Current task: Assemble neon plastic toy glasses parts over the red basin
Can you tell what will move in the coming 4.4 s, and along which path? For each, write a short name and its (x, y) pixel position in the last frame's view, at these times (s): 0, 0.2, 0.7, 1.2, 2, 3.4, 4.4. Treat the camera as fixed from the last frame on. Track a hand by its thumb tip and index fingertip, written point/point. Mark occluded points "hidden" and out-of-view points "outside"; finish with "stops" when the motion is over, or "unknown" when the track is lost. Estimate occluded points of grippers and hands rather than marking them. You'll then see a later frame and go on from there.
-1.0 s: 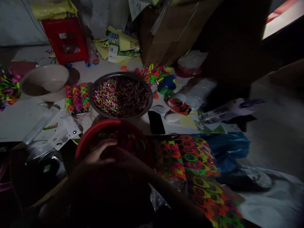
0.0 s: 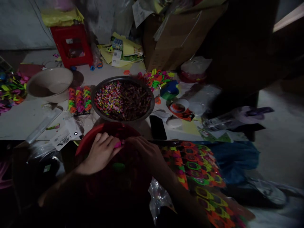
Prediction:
left hand: (121, 147)/(117, 144) (120, 147)/(116, 144) (117, 146)/(117, 141) (106, 142)/(106, 136) (108, 142)/(112, 136) (113, 148)/(111, 144) (112, 146)/(112, 141)
right hand: (135, 148)/(124, 143) (130, 148)/(122, 142) (123, 151)/(118, 150) (145, 125)/(138, 125) (124, 137)/(124, 136) (126, 151)/(119, 148) unknown

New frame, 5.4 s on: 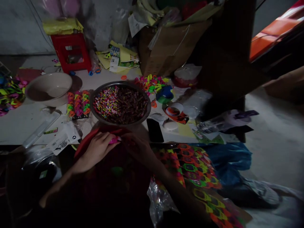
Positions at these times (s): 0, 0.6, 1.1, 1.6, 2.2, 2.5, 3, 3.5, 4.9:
left hand: (116, 143)/(114, 141) (115, 143)/(112, 143) (115, 142)/(114, 141) (115, 143)/(113, 143) (115, 143)/(115, 141) (114, 149)/(116, 148) (110, 138)/(113, 136) (116, 141)/(116, 139) (113, 148)/(115, 145)
right hand: (126, 144)/(121, 139) (128, 149)/(118, 140) (127, 146)/(121, 140) (128, 149)/(119, 142) (128, 149)/(117, 143) (128, 154)/(119, 152) (163, 108)/(165, 109) (127, 136)/(125, 134) (123, 156)/(114, 151)

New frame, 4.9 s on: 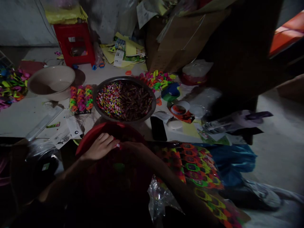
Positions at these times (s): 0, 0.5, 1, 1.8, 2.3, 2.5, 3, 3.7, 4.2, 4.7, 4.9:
pink plastic toy piece: (116, 145) (152, 108) hidden hidden hidden hidden hidden hidden hidden hidden hidden
left hand: (116, 145)/(118, 141) (108, 137)/(110, 133) (104, 137)/(107, 137) (113, 147)/(114, 135) (113, 148)/(119, 137) (112, 149)/(118, 140) (113, 148)/(120, 138) (116, 151)/(125, 143) (102, 140)/(105, 132) (107, 143)/(112, 138) (116, 140)/(122, 136)
right hand: (126, 153)/(117, 147) (160, 120)/(160, 121) (138, 129)/(137, 125) (119, 146)/(116, 140) (121, 150)/(115, 146) (122, 150)/(115, 145) (123, 150)/(116, 144) (121, 151)/(122, 153) (150, 123)/(148, 125) (139, 131)/(140, 127) (134, 139)/(132, 133)

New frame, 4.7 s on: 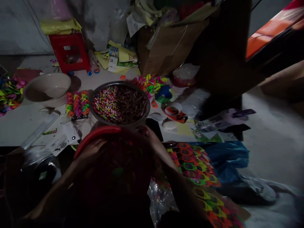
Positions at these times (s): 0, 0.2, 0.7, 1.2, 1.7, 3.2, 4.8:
yellow plastic toy piece: hidden hidden (117, 138) (112, 144) (113, 148) hidden hidden
left hand: (104, 148)/(109, 142) (114, 143)/(119, 139) (115, 141)/(117, 136) (117, 146)/(115, 141) (116, 150)/(115, 144) (110, 142)/(112, 141) (118, 145)/(118, 143)
right hand: (135, 133)/(136, 129) (131, 142)/(129, 136) (130, 148)/(127, 144) (125, 148)/(121, 143) (122, 149)/(119, 144) (143, 123)/(142, 122) (126, 149)/(118, 142)

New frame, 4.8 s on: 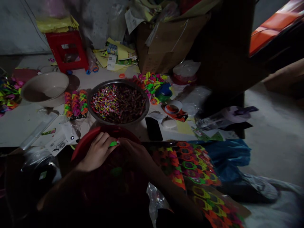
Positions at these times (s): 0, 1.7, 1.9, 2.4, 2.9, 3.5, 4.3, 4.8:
left hand: (116, 145)/(115, 143) (107, 151)/(111, 142) (109, 148)/(110, 143) (111, 150)/(111, 146) (111, 152)/(110, 147) (105, 152)/(110, 147) (102, 155)/(105, 151) (106, 158)/(108, 152)
right hand: (124, 150)/(115, 142) (125, 145)/(119, 141) (122, 149)/(116, 145) (118, 150)/(114, 145) (118, 153)/(110, 147) (114, 156)/(111, 154) (151, 107)/(151, 103) (112, 112)/(114, 112)

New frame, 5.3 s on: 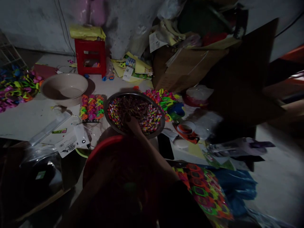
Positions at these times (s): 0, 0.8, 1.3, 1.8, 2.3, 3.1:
handful of small colorful pegs: hidden hidden hidden hidden (125, 113) (120, 148)
left hand: (119, 168)/(119, 161) (118, 167)/(119, 161) (117, 168)/(117, 161) (115, 167)/(118, 161) (114, 163)/(116, 156) (114, 162)/(106, 153)
right hand: (125, 121)/(126, 119) (121, 120)/(121, 119) (118, 118)/(117, 113) (118, 118)/(117, 113) (121, 116)/(119, 116) (113, 149)/(114, 150)

